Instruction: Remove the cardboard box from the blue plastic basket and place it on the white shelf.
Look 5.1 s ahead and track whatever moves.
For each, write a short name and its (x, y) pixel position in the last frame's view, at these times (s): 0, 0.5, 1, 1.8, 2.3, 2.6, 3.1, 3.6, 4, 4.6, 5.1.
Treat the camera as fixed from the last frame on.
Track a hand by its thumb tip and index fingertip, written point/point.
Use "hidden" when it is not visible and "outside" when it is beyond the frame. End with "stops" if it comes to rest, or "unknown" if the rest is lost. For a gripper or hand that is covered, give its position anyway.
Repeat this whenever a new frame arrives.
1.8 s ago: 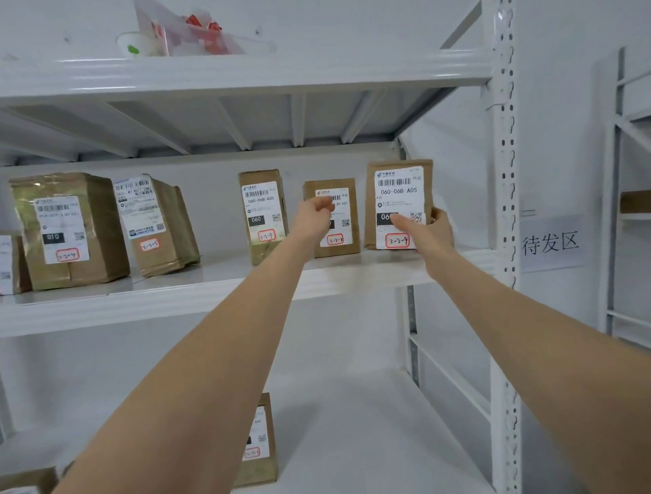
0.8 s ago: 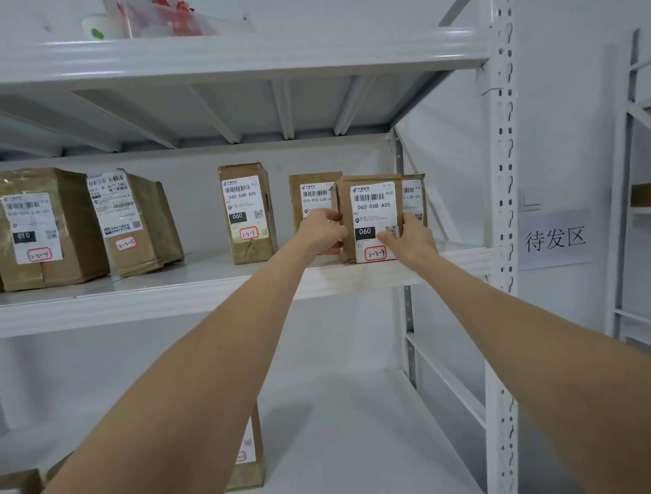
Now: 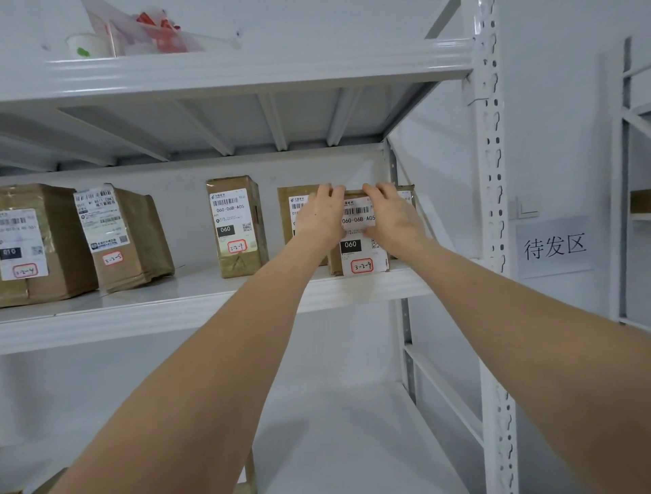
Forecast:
brown cardboard box labelled 060, marked 3-2-9: (358, 233) (353, 233) (351, 234) (351, 230) (348, 243) stops
left hand: (341, 228)/(340, 185) (334, 228)/(336, 190) (331, 231)/(333, 186) (334, 237)/(332, 202) (343, 339)/(349, 310) (343, 488)/(347, 451) outside outside outside outside outside
right hand: (369, 229)/(366, 184) (367, 225)/(363, 187) (365, 227)/(359, 187) (372, 245)/(368, 207) (371, 334)/(361, 308) (380, 485)/(367, 448) outside outside outside outside outside

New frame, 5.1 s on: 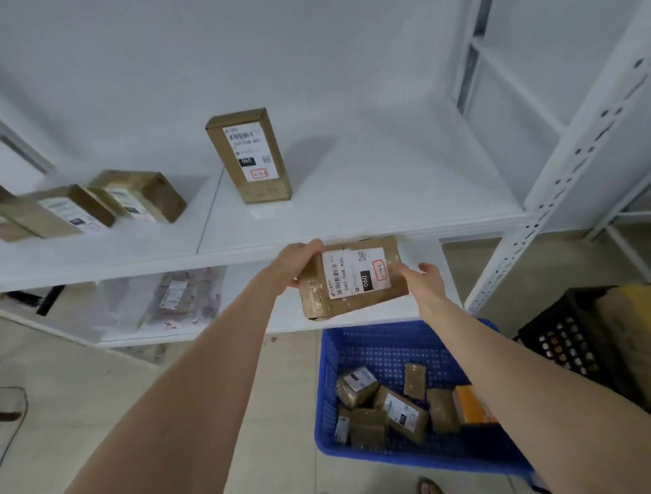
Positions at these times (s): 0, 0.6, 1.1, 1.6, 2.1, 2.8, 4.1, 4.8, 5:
taped cardboard box labelled 060, marked 3-2-1: (353, 277) (252, 127) (176, 48) outside hidden hidden outside outside outside
left hand: (322, 248)/(321, 258) (220, 99)/(222, 117) (201, 96)/(207, 83) outside outside outside outside outside outside
right hand: (391, 259)/(416, 262) (315, 143)/(315, 161) (254, 113)/(287, 115) (224, 65)/(260, 59) outside outside outside outside outside

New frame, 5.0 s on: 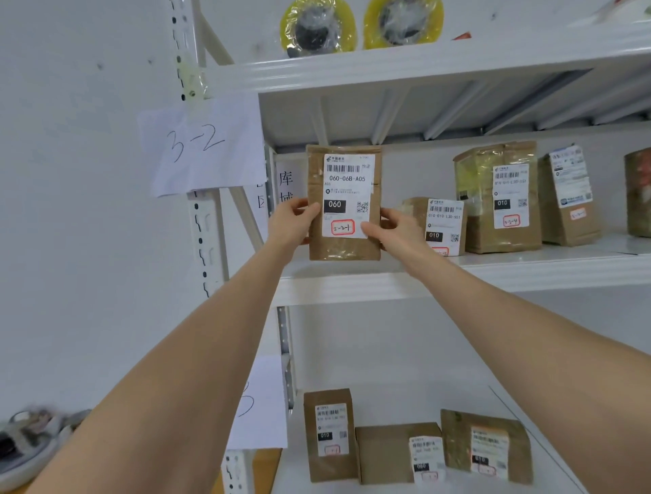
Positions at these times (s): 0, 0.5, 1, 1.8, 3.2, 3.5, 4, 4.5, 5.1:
taped cardboard box labelled 060, marked 3-2-1: (345, 203) (325, 224) (328, 226) (327, 225) (324, 223) (319, 221) (319, 221) hidden hidden
left hand: (317, 203)/(317, 204) (303, 228)/(300, 229) (324, 204)/(314, 149) (316, 217)/(318, 176) (314, 215)/(323, 180) (348, 227)/(360, 203) (521, 313)/(539, 301) outside outside
right hand: (364, 226)/(368, 212) (345, 247)/(354, 229) (344, 238)/(365, 192) (346, 237)/(343, 212) (353, 248)/(343, 220) (391, 253)/(386, 228) (571, 352)/(570, 330) outside outside

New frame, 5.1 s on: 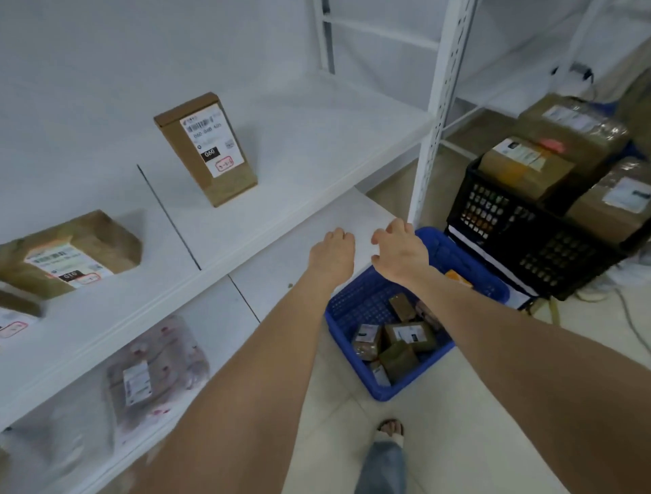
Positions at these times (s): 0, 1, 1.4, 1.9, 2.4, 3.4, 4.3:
small cardboard box labelled 010, marked 3-2-2: (367, 341) (367, 341) (371, 339) (368, 340) (377, 303) (343, 170) (325, 60)
left hand: (341, 252)/(347, 238) (383, 294)/(376, 288) (368, 331)/(359, 326) (367, 331)/(361, 334) (384, 293)/(367, 297) (352, 142)/(337, 158) (333, 14)/(325, 37)
right hand: (376, 250)/(376, 235) (401, 288)/(393, 275) (379, 328)/(381, 327) (372, 332)/(373, 333) (385, 289)/(386, 293) (374, 144)/(375, 162) (371, 21)/(366, 53)

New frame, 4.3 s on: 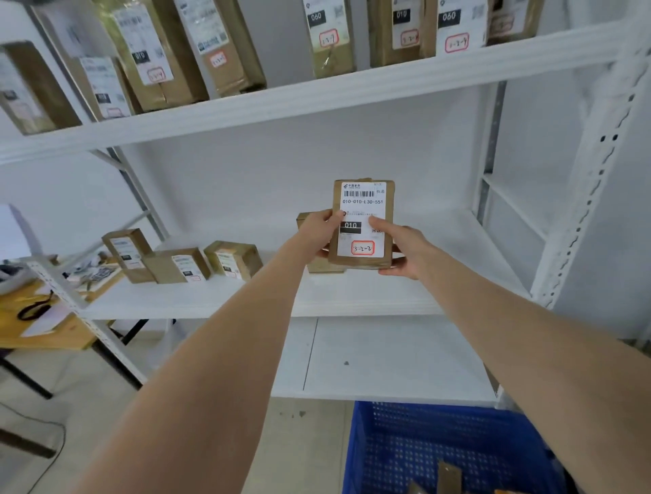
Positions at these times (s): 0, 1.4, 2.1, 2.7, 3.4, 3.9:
small cardboard box labelled 010, marked 3-2-2: (362, 224) (82, 50) outside outside outside outside
left hand: (342, 211)/(347, 217) (77, 29)/(98, 47) outside/(7, 65) outside/(3, 75) outside (6, 86)/outside
right hand: (365, 221)/(375, 233) (110, 39)/(148, 56) (10, 62)/(49, 70) (22, 81)/(40, 89) (25, 92)/(39, 72) (19, 92)/outside

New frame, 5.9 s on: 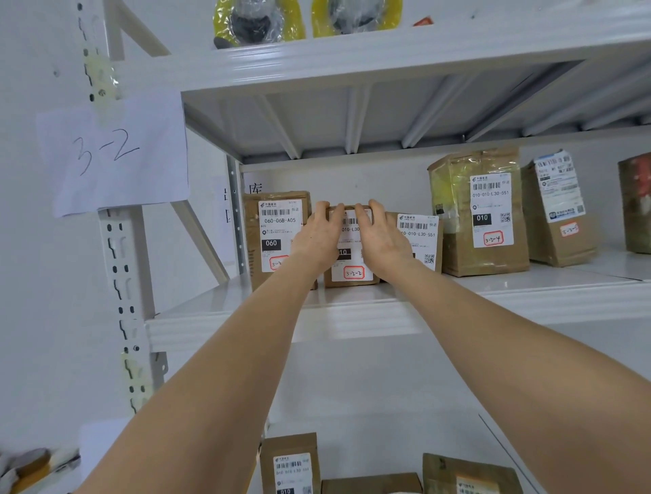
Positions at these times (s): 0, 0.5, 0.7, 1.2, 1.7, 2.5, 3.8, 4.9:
left hand: (329, 246)/(339, 202) (329, 250)/(333, 210) (328, 252)/(336, 219) (432, 319)/(444, 305) outside outside outside outside
right hand: (375, 253)/(362, 202) (376, 260)/(364, 221) (382, 261)/(371, 226) (479, 340)/(471, 312) outside outside outside outside

